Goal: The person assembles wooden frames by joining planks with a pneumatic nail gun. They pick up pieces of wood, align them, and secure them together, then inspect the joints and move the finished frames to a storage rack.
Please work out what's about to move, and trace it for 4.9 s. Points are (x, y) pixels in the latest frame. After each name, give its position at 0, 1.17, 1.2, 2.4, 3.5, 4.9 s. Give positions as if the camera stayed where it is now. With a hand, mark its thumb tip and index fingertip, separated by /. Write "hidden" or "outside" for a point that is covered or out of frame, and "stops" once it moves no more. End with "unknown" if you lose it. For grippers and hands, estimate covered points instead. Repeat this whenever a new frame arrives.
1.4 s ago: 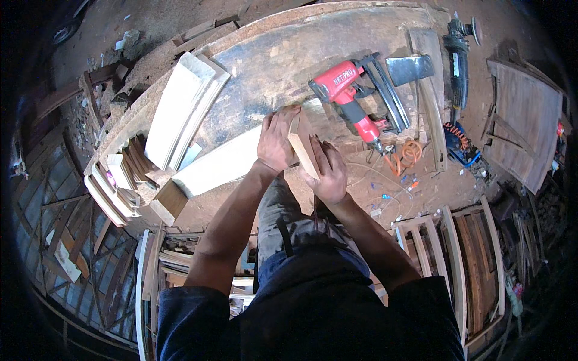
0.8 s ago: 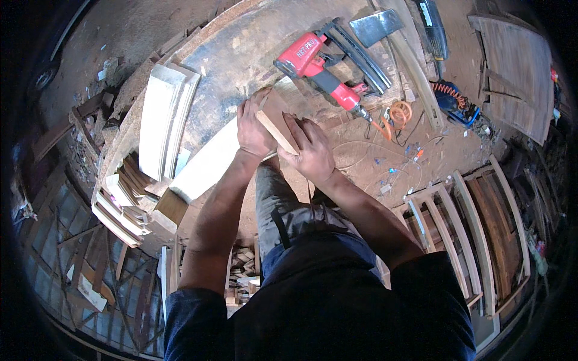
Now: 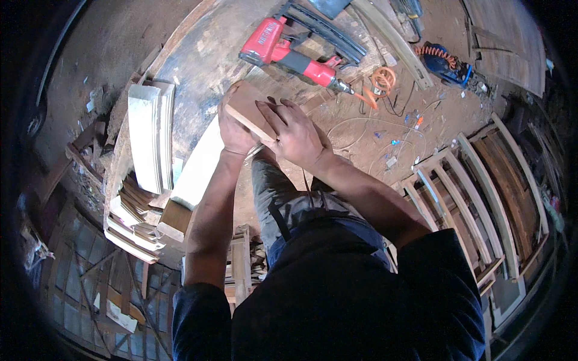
red pneumatic nail gun: (291, 52) (341, 65) (339, 65) (298, 69) (309, 81) (322, 93)
short wooden end piece: (252, 110) (234, 115) (236, 115) (247, 114) stops
left hand: (264, 112)/(243, 89) (252, 122)/(244, 99) (257, 121)/(247, 98) (277, 123)/(245, 90) (275, 122)/(258, 93) (268, 123)/(248, 93)
right hand: (259, 135)/(258, 104) (334, 75)/(341, 85) (334, 77)/(342, 86) (303, 78)/(312, 85) (316, 91)/(322, 97) (329, 107)/(328, 109)

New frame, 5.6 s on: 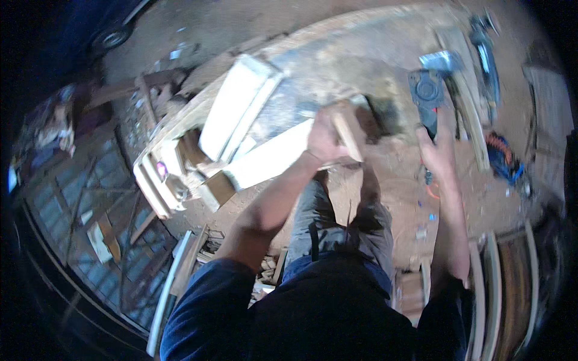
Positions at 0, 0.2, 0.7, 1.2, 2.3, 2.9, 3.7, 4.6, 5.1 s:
red pneumatic nail gun: (427, 99) (405, 88) (398, 107) stops
wooden-handled hatchet: (452, 72) (452, 72) (452, 72) (452, 72) (452, 72) (452, 72) (459, 52) (179, 353) (208, 342)
wooden frame, long plank with end pieces: (271, 158) (260, 165) (148, 249) (81, 313) (78, 256) (199, 212) (216, 270) (199, 338) (205, 328)
short wooden end piece: (348, 132) (354, 130) (70, 197) hidden (47, 224) (125, 212) (166, 225) (157, 275) (157, 265)
left hand: (358, 145)/(351, 113) (363, 148)/(344, 105) (82, 242)/(69, 152) unknown
right hand: (420, 124)/(428, 104) (404, 112)/(417, 86) (237, 231)/(217, 146) (160, 267)/(88, 218) (180, 220)/(116, 214) (414, 98)/(430, 82) (470, 92)/(469, 88) outside outside

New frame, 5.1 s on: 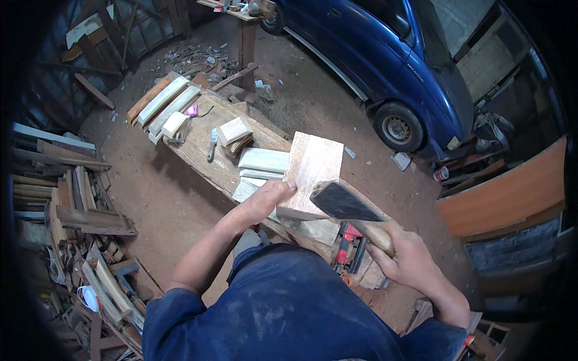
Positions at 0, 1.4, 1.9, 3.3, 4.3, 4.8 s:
wooden-handled hatchet: (354, 210) (372, 247) stops
wooden frame, long plank with end pieces: (303, 212) (317, 167) (326, 188) (389, 249) (302, 204) (298, 207)
short wooden end piece: (312, 170) (318, 98) (306, 131) (430, 191) (289, 162) (282, 166)
pale wooden plank: (289, 217) (289, 217) (289, 217) (276, 222) (274, 225) (276, 221)
left hand: (292, 182)/(289, 202) (275, 102)/(302, 105) (241, 143)/(255, 156) (262, 216)/(276, 208) (265, 230)/(280, 217) (271, 216)/(278, 207)
right hand: (369, 250)/(375, 230) (349, 225)/(364, 211) (349, 214)/(352, 216) (386, 271)/(371, 274) (329, 231)/(331, 238) (325, 228)/(327, 236)

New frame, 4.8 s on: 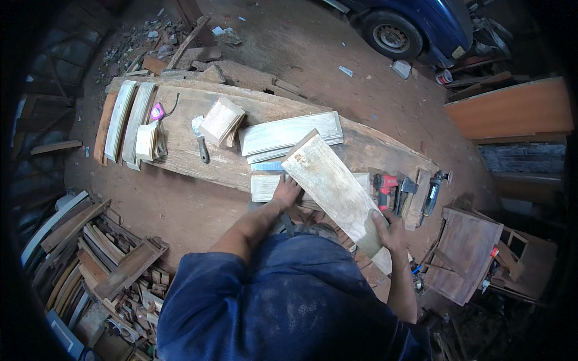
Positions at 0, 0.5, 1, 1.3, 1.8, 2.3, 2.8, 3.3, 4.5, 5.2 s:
wooden frame, long plank with end pieces: (336, 192) (326, 188) (314, 192) (297, 206) (296, 203) (295, 204) (294, 207) (297, 203) (320, 204) (328, 202)
short wooden end piece: (301, 145) (284, 144) (253, 160) (238, 169) (238, 164) (240, 162) (236, 165) (237, 167) hidden hidden
pale wooden plank: (305, 191) (293, 193) (296, 185) stops
left hand: (299, 191)/(302, 177) (282, 196)/(292, 181) (243, 170)/(244, 169) (228, 172)/(239, 178) (224, 168)/(234, 174) (222, 164)/(231, 172) (234, 157)/(242, 164) (234, 161)/(244, 168) (371, 194)/(356, 192) (366, 197)/(360, 191)
right hand: (374, 215)/(375, 216) (360, 204)/(365, 208) (336, 197)/(341, 195) (302, 198)/(312, 196) (300, 193)/(311, 194) (306, 186)/(315, 185) (368, 213)/(356, 210) (362, 207)/(351, 209) (354, 217)/(345, 211) (349, 212)/(345, 205)

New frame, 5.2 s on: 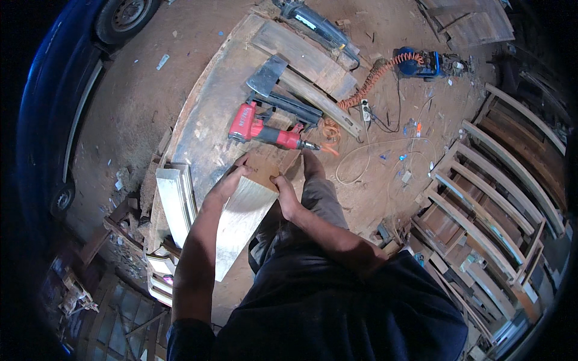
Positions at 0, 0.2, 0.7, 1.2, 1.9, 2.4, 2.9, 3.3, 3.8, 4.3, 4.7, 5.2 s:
red pneumatic nail gun: (269, 124) (269, 124) (269, 124) (269, 124) (269, 119) (285, 129) (292, 140) (281, 135) (283, 141) (285, 143) (287, 142) (296, 146)
wooden frame, long plank with end pieces: (239, 221) (239, 222) (238, 223) (226, 228) (231, 237) (231, 238) (237, 225) (239, 221) (239, 219) (240, 220) (220, 222) (218, 235)
short wooden end piece: hidden hidden hidden hidden (190, 260) (190, 255) (186, 245) (188, 239) (189, 236) (189, 237) (188, 227) hidden
left hand: (249, 169)/(252, 153) (248, 169)/(252, 154) (245, 169)/(250, 155) (265, 177)/(259, 172) (280, 177)/(272, 172) (271, 173)/(247, 163) (262, 176)/(247, 157) (261, 179)/(249, 156) (260, 182)/(244, 155) (260, 182)/(244, 155) (251, 184)/(229, 171) (277, 207)/(240, 184)
right hand: (273, 178)/(267, 172) (274, 180)/(267, 171) (273, 179)/(267, 171) (279, 175)/(272, 169) (290, 143)/(284, 108) (300, 135)/(303, 138) (307, 138)/(310, 147) (293, 136)/(297, 137) (300, 146)/(297, 147) (302, 149)/(300, 149) (304, 152)/(302, 152) (306, 151)/(311, 158)

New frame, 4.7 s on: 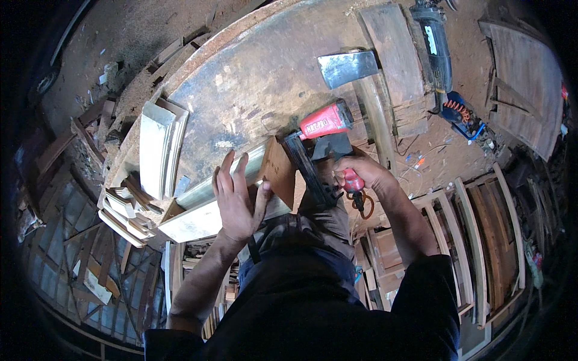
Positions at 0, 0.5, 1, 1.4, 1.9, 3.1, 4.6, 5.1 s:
red pneumatic nail gun: (323, 147) (333, 158) (330, 159) (340, 168) (334, 164) (327, 155) (331, 161) (341, 163)
wooden frame, long plank with end pieces: (213, 218) (204, 223) (233, 217) (226, 224) (224, 226) (215, 218) stops
left hand: (266, 183)/(244, 155) (279, 211)/(250, 172) (270, 190)/(248, 161) (266, 180)/(242, 150) (276, 195)/(253, 169) (275, 195)/(250, 162) stops
right hand: (336, 167)/(332, 163) (338, 168)/(337, 174) (321, 168)/(325, 160) (333, 163)/(336, 163) (331, 160)/(336, 162) (326, 155)/(327, 156) (331, 161)/(334, 163) (340, 165)/(336, 158)

